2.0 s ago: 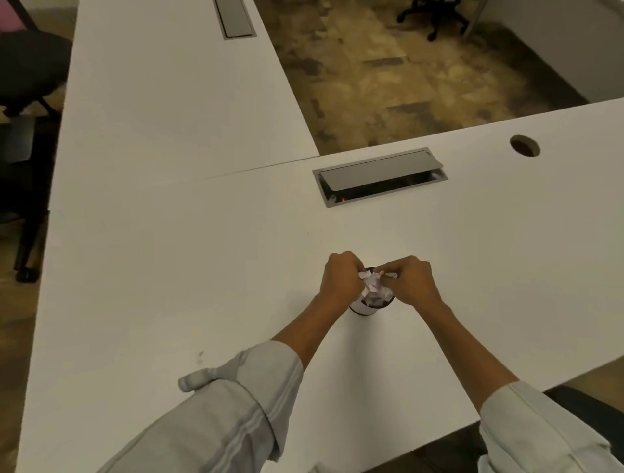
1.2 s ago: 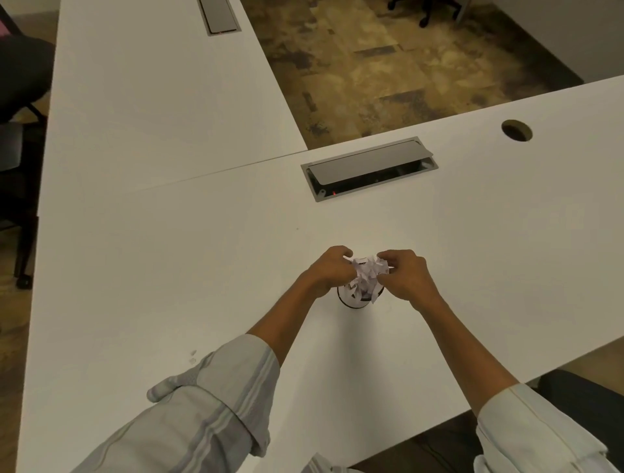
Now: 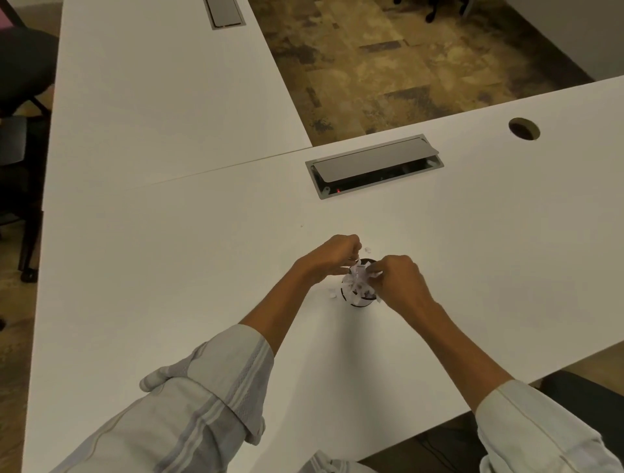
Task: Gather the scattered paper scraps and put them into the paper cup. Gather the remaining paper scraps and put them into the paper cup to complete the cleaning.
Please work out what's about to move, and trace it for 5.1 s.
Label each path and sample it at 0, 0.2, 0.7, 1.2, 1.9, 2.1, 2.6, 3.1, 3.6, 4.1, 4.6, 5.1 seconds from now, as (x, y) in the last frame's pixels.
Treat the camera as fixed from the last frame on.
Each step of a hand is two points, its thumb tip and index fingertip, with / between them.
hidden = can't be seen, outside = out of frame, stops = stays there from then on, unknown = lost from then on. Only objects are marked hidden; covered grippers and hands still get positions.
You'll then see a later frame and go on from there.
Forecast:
small pile of tiny paper scraps: hidden hidden hidden hidden (185, 397) (185, 397) (185, 397) (201, 404) (186, 413) (198, 415) (284, 342) (368, 269)
right hand: (367, 275)/(367, 277) (370, 280)/(366, 281) (369, 280)/(372, 282) (367, 267)/(358, 258) (300, 331)/(313, 297) (266, 364)/(273, 326) (204, 349)/(195, 327) (231, 387)/(217, 359) (222, 439)/(207, 410) (232, 441)/(224, 432) (335, 300)/(334, 295) (381, 269)/(373, 266)

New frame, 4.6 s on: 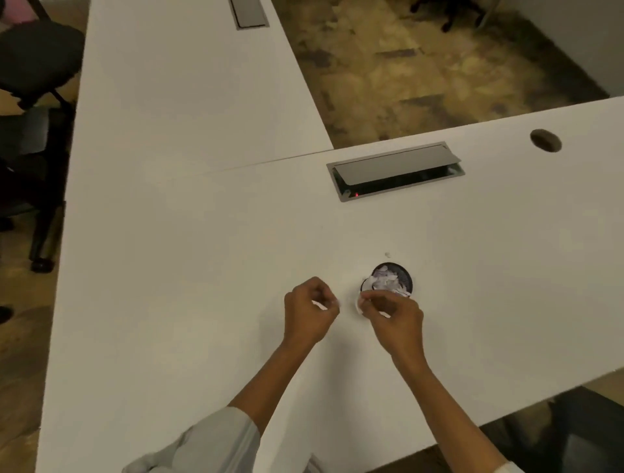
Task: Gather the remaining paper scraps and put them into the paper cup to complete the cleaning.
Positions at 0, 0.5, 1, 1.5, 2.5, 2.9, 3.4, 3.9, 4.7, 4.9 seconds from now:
white cup with black rim: (387, 285) (387, 285) (387, 285) (387, 285) (387, 285) (387, 285) (387, 285) (387, 285) (374, 285) (391, 284)
small pile of tiny paper scraps: (309, 343) (397, 274) (392, 274) hidden hidden hidden hidden hidden hidden hidden
tiny white paper scrap: (387, 255) (387, 255) (387, 255) (387, 255) (389, 270) (389, 276) (418, 280) (419, 279) hidden hidden
left hand: (335, 304)/(331, 302) (379, 280)/(384, 275) (360, 281)/(373, 271) (377, 301)/(383, 269) (354, 280)/(369, 269) (362, 280)/(364, 284) (362, 266)/(359, 255) (397, 318)/(391, 260) (383, 306)/(376, 258) (402, 303)/(392, 254)
right hand: (362, 303)/(362, 298) (406, 274)/(397, 270) (393, 310)/(382, 283) (379, 307)/(373, 284) (407, 291)/(394, 272) (400, 292)/(388, 275) (422, 286)/(419, 278) (425, 288)/(421, 278) (412, 302)/(407, 298) (419, 295)/(412, 291)

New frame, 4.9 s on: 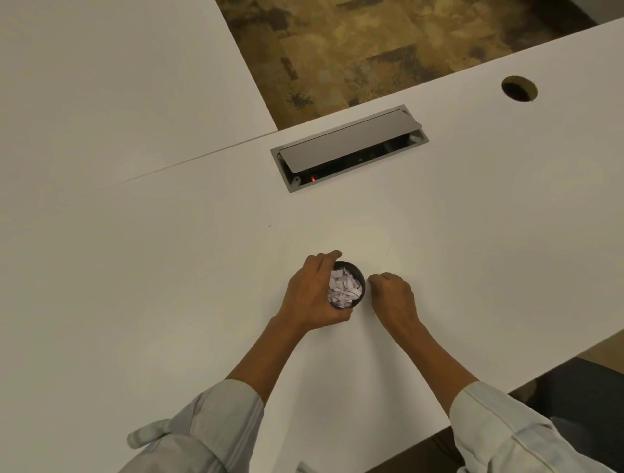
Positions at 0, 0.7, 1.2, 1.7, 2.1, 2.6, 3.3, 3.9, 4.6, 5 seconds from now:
left hand: (353, 309)/(339, 253) (328, 338)/(303, 263) (260, 357)/(224, 298) (157, 403)/(124, 360) (162, 403)/(149, 373) (167, 449)/(168, 416) (170, 468)/outside (163, 445)/(172, 446) (163, 464)/(157, 458) (169, 433)/(163, 426)
right hand: (382, 290)/(374, 286) (359, 273)/(354, 273) (348, 273)/(347, 262) (302, 311)/(304, 289) (273, 262)/(270, 238) (238, 292)/(248, 266) (216, 464)/(204, 435) (207, 460)/(202, 462) (211, 472)/(209, 455) (230, 438)/(231, 431)

